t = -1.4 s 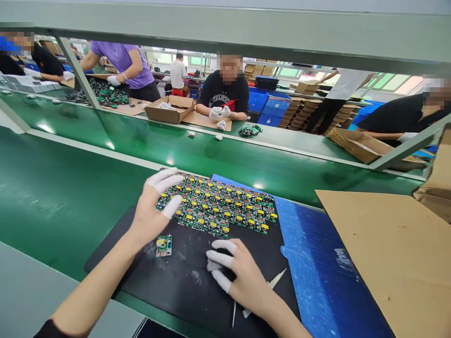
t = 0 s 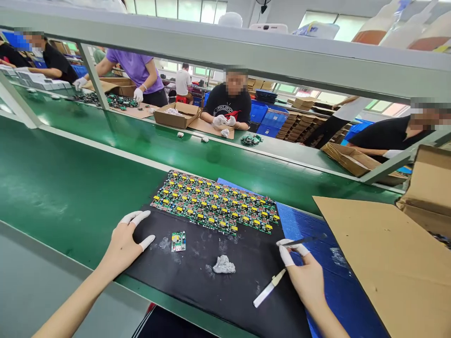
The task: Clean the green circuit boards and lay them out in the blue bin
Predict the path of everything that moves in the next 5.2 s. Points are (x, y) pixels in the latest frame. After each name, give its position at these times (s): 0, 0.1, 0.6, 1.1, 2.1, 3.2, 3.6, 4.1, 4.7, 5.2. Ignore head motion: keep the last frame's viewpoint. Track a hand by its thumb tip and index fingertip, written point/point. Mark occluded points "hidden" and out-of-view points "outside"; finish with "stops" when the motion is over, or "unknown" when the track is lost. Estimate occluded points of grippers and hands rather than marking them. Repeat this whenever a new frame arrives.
small green circuit board: (178, 241) (178, 241) (194, 239) (216, 240) (230, 253) (228, 245) (232, 249) (227, 234) (227, 231) (224, 235)
metal tweezers: (303, 241) (309, 240) (312, 276) (288, 259) (262, 234) (271, 245) (264, 246) (282, 249) (270, 225) (270, 225)
flat metal scraper with taped grip: (271, 287) (271, 287) (271, 287) (271, 287) (271, 287) (271, 287) (271, 287) (271, 287) (271, 287) (262, 270)
black work mat: (211, 260) (214, 258) (220, 254) stops
left hand: (149, 229)/(149, 211) (152, 228)/(153, 211) (189, 229)/(191, 219) (209, 246)/(210, 236) (235, 273)/(222, 263) (231, 253)/(213, 249) (232, 257)/(218, 250) (225, 247)/(223, 226) (221, 234)/(229, 221) (219, 242)/(231, 226)
right hand: (280, 244)/(278, 245) (286, 244)/(284, 245) (266, 248)/(268, 246) (249, 237)/(249, 231) (247, 250)/(238, 242) (243, 253)/(241, 249) (244, 253)/(236, 251) (263, 236)/(253, 227) (313, 280)/(286, 260) (278, 262)/(266, 263)

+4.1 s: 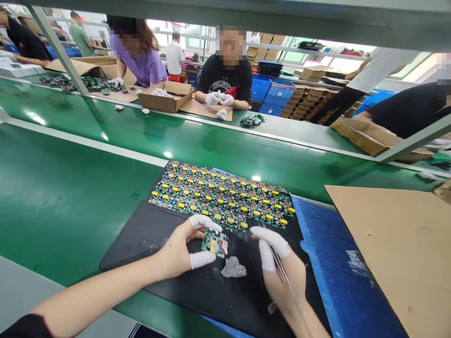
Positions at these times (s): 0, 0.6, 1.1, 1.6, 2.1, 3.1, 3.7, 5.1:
small green circuit board: (215, 244) (213, 243) (210, 253) (219, 260) (220, 271) (221, 279) (221, 284) (222, 296)
metal tweezers: (288, 282) (271, 247) stops
flat metal scraper with taped grip: (273, 306) (273, 306) (257, 304) (269, 269) (285, 274) (269, 262) (273, 268) (267, 265)
left hand: (214, 258)/(213, 231) (205, 249)/(219, 225) (198, 265)/(219, 235) (217, 280)/(223, 246) (212, 277)/(225, 250) (220, 297)/(234, 261) (218, 302)/(232, 266) (218, 317)/(238, 278)
right hand: (262, 241)/(250, 230) (323, 286)/(290, 262) (280, 274)/(265, 276) (252, 253)/(249, 250) (255, 279)/(247, 279) (246, 275)/(241, 273) (250, 283)/(245, 280) (246, 284)/(243, 286)

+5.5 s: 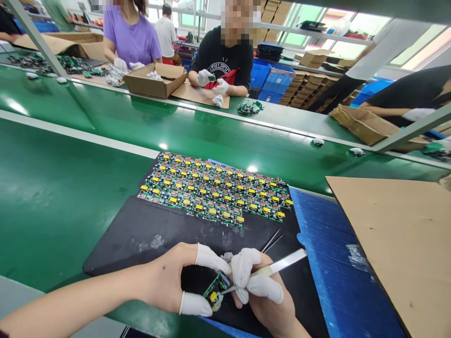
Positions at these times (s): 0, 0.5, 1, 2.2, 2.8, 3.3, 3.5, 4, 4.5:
small green circuit board: (216, 290) (217, 290) (216, 280) (217, 291) (216, 286) (215, 285) (214, 286) stops
flat metal scraper with taped grip: (266, 271) (266, 273) (271, 269) (270, 275) (276, 282) (275, 277) (275, 281) (273, 277) (270, 277)
left hand: (211, 319)/(232, 277) (207, 311)/(231, 275) (208, 302)/(225, 264) (209, 305)/(231, 279) (207, 305)/(224, 271) (209, 304)/(225, 274) (209, 305)/(226, 276) (209, 309)/(227, 277) (208, 313)/(228, 279)
right hand: (246, 285)/(241, 283) (243, 288)/(237, 286) (244, 279)/(241, 275) (241, 288)/(237, 292) (235, 285)/(232, 294) (241, 281)/(234, 289) (237, 285)/(232, 294) (238, 284)/(234, 292) (236, 288)/(234, 296)

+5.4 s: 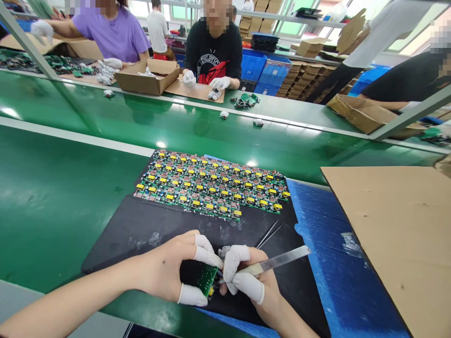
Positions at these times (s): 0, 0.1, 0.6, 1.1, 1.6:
small green circuit board: (208, 281) (208, 281) (207, 281) (208, 282) (208, 253)
left hand: (203, 299)/(223, 270) (203, 301)/(223, 271) (205, 303)/(224, 271) (207, 306)/(222, 273) (204, 271)/(216, 240)
right hand: (231, 280)/(227, 284) (230, 281)/(226, 286) (232, 280)/(227, 284) (231, 283)/(227, 290) (231, 258)/(229, 269)

